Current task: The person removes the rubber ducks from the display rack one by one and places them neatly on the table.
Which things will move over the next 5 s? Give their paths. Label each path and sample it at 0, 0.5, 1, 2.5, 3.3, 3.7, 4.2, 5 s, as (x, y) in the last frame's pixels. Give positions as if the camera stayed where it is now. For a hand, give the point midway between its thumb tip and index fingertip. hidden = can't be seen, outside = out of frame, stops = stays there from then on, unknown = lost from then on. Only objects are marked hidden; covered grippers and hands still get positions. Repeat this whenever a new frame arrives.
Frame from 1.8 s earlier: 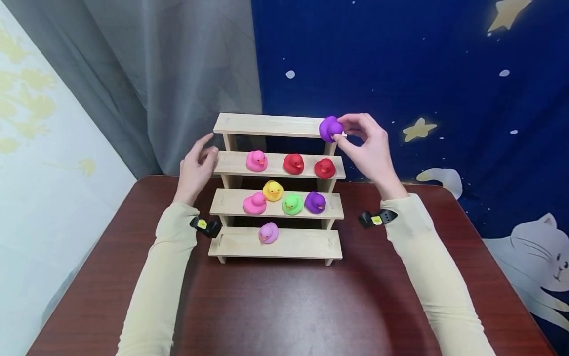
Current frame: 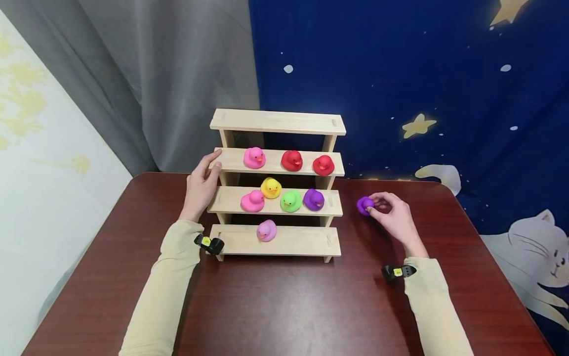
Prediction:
purple rubber duck: (365, 206) (359, 220) stops
red rubber duck: (323, 165) (323, 165) (323, 165) (323, 165) (323, 165) (323, 165) (323, 165) (330, 174)
right hand: (363, 204) (357, 220) (357, 219) (345, 189) (331, 168) (321, 164) (318, 162) (326, 172)

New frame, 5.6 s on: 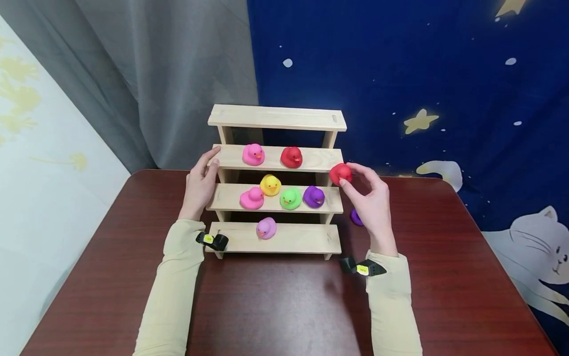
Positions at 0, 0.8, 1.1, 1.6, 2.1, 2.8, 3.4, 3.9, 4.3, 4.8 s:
red rubber duck: (340, 175) (367, 192) (376, 199) (380, 205) (381, 216) stops
right hand: (337, 173) (366, 190) (374, 197) (378, 204) (378, 213) (380, 215) (374, 195) (358, 185) (338, 174) (311, 162)

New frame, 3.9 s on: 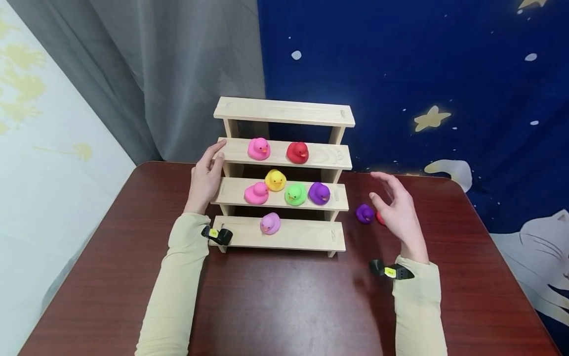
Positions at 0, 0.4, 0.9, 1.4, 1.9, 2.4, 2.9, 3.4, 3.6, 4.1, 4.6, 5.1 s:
red rubber duck: (298, 152) (298, 152) (298, 152) (298, 152) (296, 152) (305, 161) (325, 170) (346, 175) (354, 178) (371, 184) (379, 189) (390, 196)
right hand: (365, 183) (345, 171) (318, 159) (299, 149) (291, 149) (299, 158) (322, 170) (343, 176) (353, 177) (369, 184) (379, 190) (389, 198)

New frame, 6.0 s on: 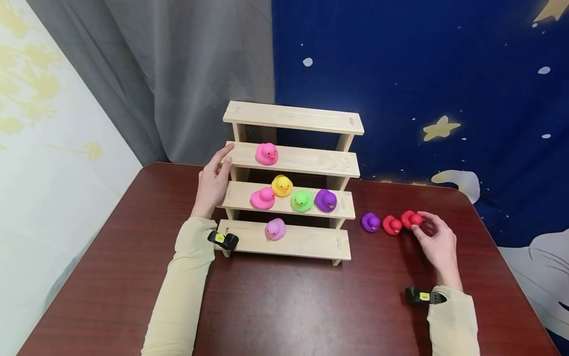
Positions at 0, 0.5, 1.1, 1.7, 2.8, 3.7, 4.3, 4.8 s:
right hand: (409, 218) (412, 226) (413, 215) (398, 208) (337, 187) (301, 177) (281, 168) (264, 151)

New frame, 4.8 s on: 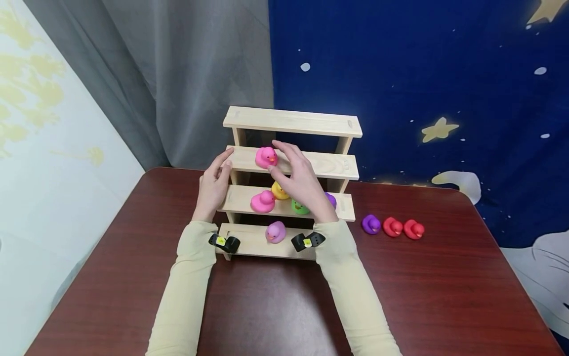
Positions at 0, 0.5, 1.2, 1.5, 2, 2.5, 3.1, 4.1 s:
pink rubber duck: (266, 158) (266, 158) (271, 169) (275, 178) (284, 189) (303, 195) (340, 197) (370, 213)
right hand: (263, 154) (260, 154) (264, 165) (268, 174) (278, 186) (299, 193) (337, 195) (369, 212)

